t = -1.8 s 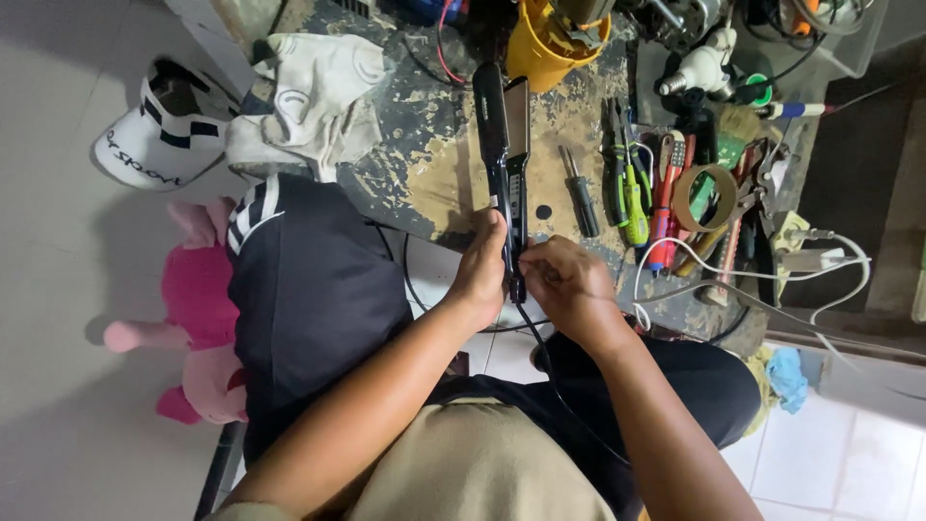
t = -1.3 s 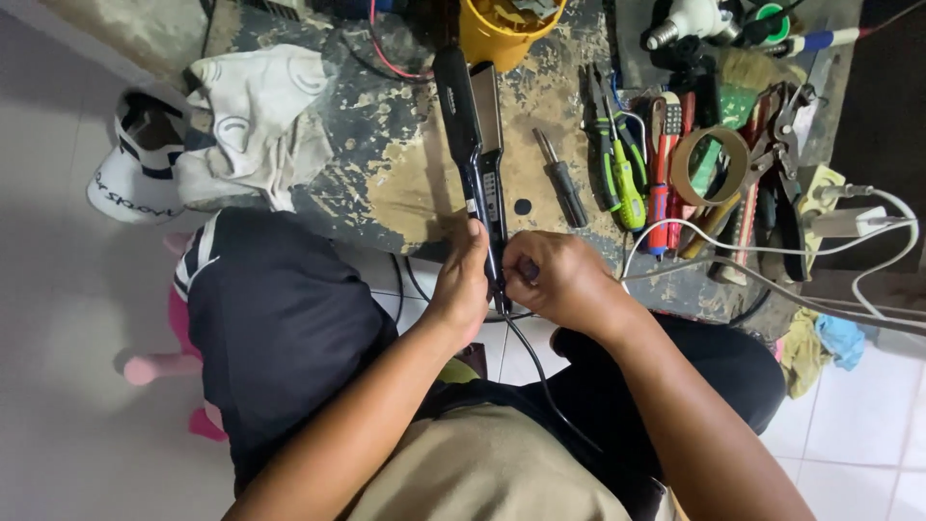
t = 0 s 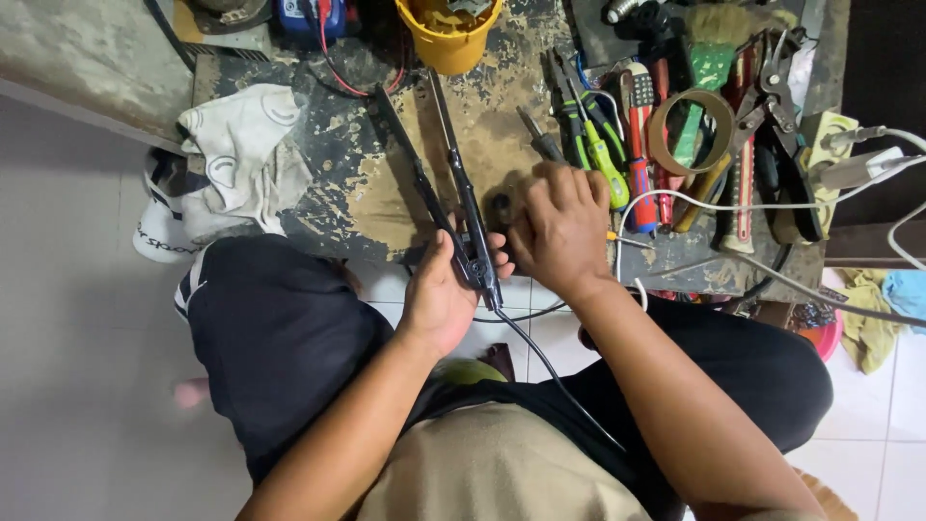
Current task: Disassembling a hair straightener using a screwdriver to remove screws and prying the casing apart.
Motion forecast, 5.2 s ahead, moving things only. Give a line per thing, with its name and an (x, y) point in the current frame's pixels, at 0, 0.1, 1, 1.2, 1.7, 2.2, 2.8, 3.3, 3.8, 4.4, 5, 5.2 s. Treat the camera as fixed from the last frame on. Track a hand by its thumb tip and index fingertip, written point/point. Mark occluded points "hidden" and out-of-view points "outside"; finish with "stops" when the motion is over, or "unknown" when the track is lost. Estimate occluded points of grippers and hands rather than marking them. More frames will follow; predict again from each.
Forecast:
black hair straightener: (446, 195) (444, 197) (441, 197) (441, 195) (449, 193) (452, 173) (461, 189) (461, 195) (441, 180) (456, 189) (456, 194) (449, 194)
orange-handled screwdriver: (611, 236) (578, 234) stops
left hand: (438, 229)/(462, 209) (441, 227)/(463, 205) (437, 234)/(462, 217) (434, 234)/(467, 215) (476, 264)/(473, 250) (482, 266)/(476, 240) (493, 271)/(487, 269) (490, 277)/(484, 275) (477, 280)/(474, 276) (432, 243)/(426, 238) (466, 244)/(452, 231) (462, 238)/(453, 226)
right hand: (517, 207)/(519, 184) (507, 225)/(511, 205) (458, 291)/(489, 242) (457, 290)/(486, 244) (470, 280)/(491, 232) (485, 267)/(496, 226) (504, 250)/(483, 263) (511, 241)/(491, 240) (491, 213)/(482, 239) (507, 209)/(480, 212) (496, 218)/(481, 217) (488, 231)/(472, 226)

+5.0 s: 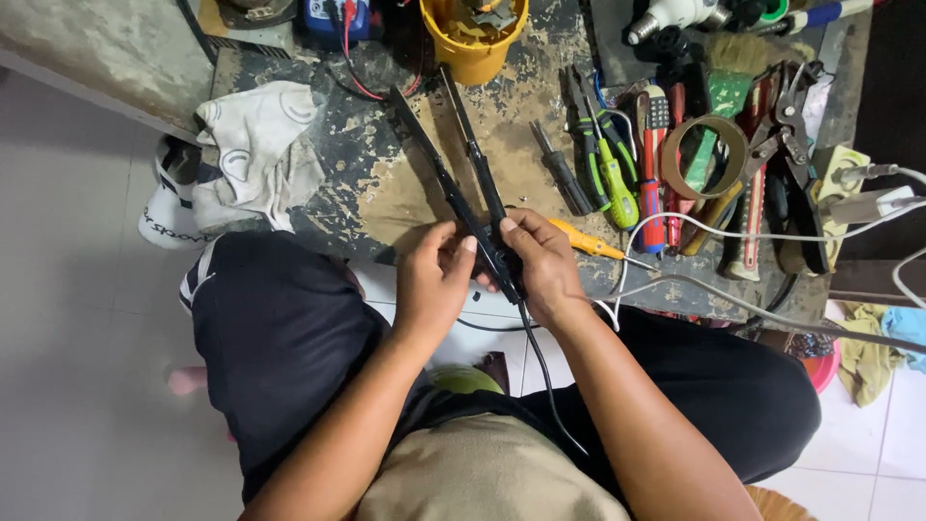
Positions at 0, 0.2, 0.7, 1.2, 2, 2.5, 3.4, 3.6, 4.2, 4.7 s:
black hair straightener: (469, 194) (462, 193) (456, 198) (468, 203) (481, 196) (491, 193) stops
left hand: (475, 244)/(463, 231) (472, 238)/(464, 225) (468, 258)/(457, 241) (478, 264)/(469, 246) (471, 256)/(478, 221) (468, 257)/(477, 215) (474, 254)/(482, 214) (478, 258)/(485, 218) (476, 251)/(480, 213) (471, 252)/(477, 215)
right hand: (507, 220)/(492, 218) (498, 233)/(483, 227) (483, 262)/(482, 236) (481, 249)/(477, 238) (525, 228)/(507, 225) (544, 229)/(521, 214) (548, 241)/(552, 213) (544, 274)/(537, 272) (522, 325)/(500, 284) (523, 313)/(492, 284)

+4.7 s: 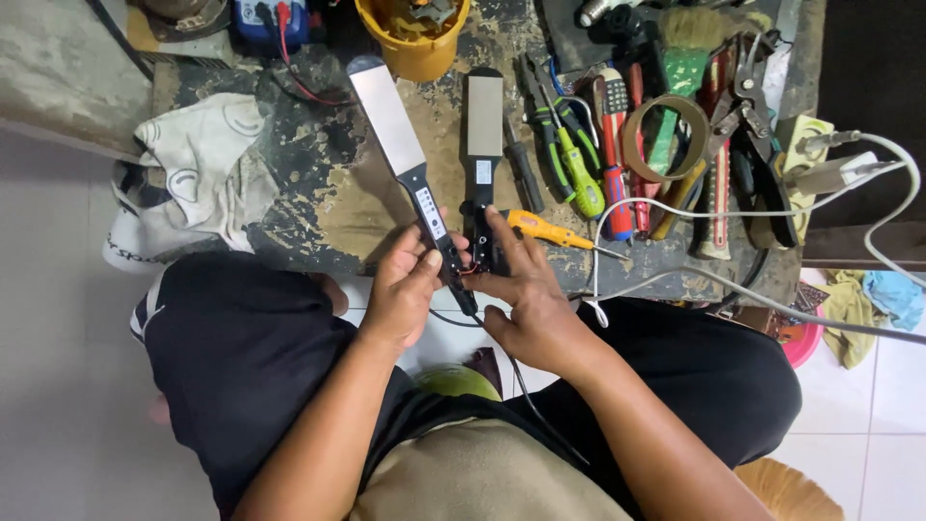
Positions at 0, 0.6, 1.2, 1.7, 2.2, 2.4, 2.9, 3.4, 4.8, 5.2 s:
orange-handled screwdriver: (557, 234) (533, 229) (593, 281) (537, 293) (493, 323) (512, 302) (518, 300) (527, 276) (513, 267) (519, 277)
left hand: (437, 252)/(441, 213) (422, 243)/(434, 210) (425, 245)/(437, 215) (427, 252)/(432, 213) (423, 249)/(428, 212) (424, 249)/(437, 218) (427, 247)/(436, 215) (426, 247)/(442, 228) (426, 252)/(446, 238) (427, 254)/(447, 239)
right hand: (494, 312)/(459, 285) (554, 255)/(549, 222) (527, 294)/(568, 275) (486, 305)/(519, 290) (466, 324)/(479, 317) (475, 314)/(499, 294) (479, 312)/(503, 295) (480, 296)/(505, 276) (480, 292)/(502, 273) (482, 302)/(505, 282)

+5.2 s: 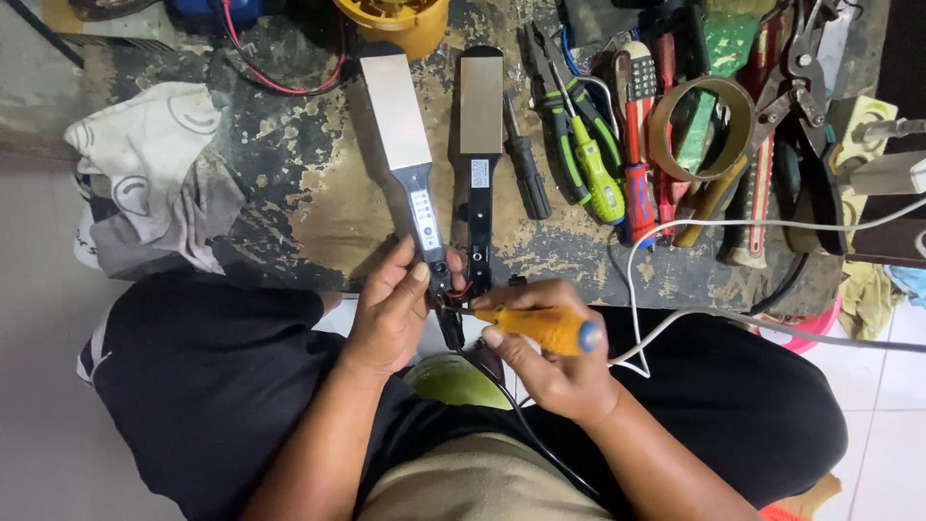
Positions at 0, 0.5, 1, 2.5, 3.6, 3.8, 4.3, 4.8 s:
orange-handled screwdriver: (532, 326) (535, 328) (520, 322) (504, 382) (529, 343) (524, 347) (535, 360) (517, 350)
left hand: (422, 266)/(445, 246) (420, 266)/(441, 243) (422, 266)/(444, 248) (422, 269)/(441, 239) (424, 269)/(438, 228) (423, 268)/(440, 234) (427, 266)/(441, 233) (423, 258)/(436, 223)
right hand: (485, 331)/(513, 308) (484, 334)/(511, 312) (484, 323)/(510, 305) (456, 368)/(480, 358) (476, 351)/(508, 333) (476, 352)/(500, 333) (480, 356)/(510, 341) (476, 345)/(493, 330)

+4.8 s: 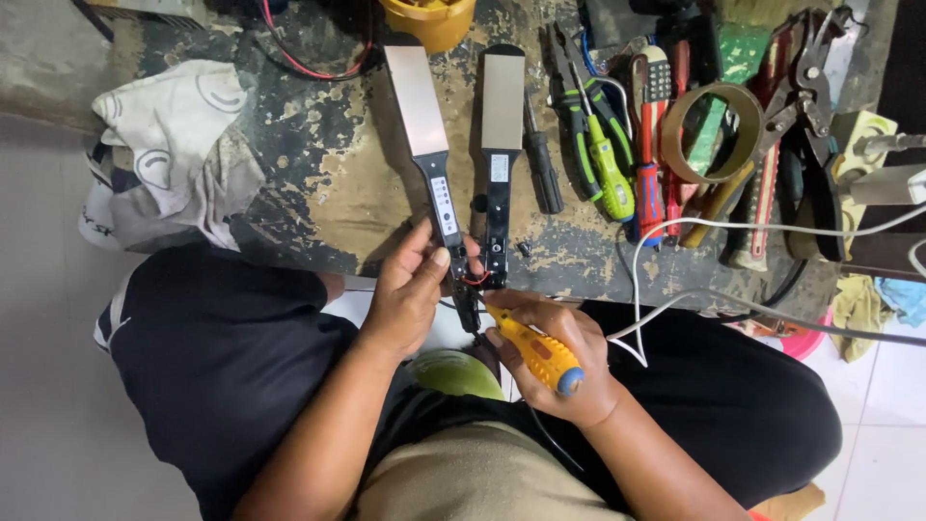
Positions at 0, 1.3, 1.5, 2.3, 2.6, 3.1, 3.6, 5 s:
orange-handled screwdriver: (528, 344) (663, 224) (648, 195) (591, 198) stops
left hand: (442, 249)/(455, 216) (446, 236)/(457, 203) (443, 234)/(455, 203) (447, 234)/(454, 201) (452, 234)/(450, 194) (466, 238)/(448, 193) (465, 240)/(444, 197) (464, 238)/(441, 201)
right hand: (494, 333)/(514, 318) (661, 190)/(667, 178) (667, 185)/(655, 155) (527, 256)/(524, 244) (507, 258)/(505, 249) (497, 261)/(509, 242) (496, 261)/(512, 242) (479, 300)/(494, 256)

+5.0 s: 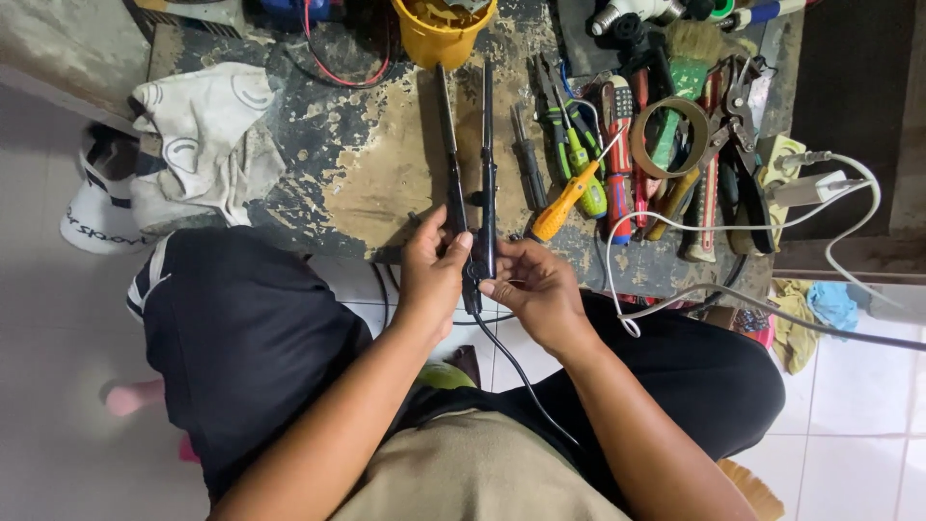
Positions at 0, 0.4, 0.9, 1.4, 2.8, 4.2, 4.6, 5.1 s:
black hair straightener: (470, 191) (476, 189) (480, 190) (481, 195) (462, 180) (419, 191) stops
left hand: (466, 237)/(444, 207) (471, 232)/(460, 204) (480, 247)/(475, 202) (479, 246)/(476, 200) (484, 234)/(470, 205) (449, 156)/(429, 136) (451, 168)/(423, 142) (453, 181)/(429, 151)
right hand: (481, 290)/(493, 252) (484, 291)/(502, 242) (483, 309)/(496, 233) (489, 308)/(498, 236) (482, 294)/(488, 222) (470, 297)/(507, 294) (467, 299)/(499, 290) (465, 305)/(501, 293)

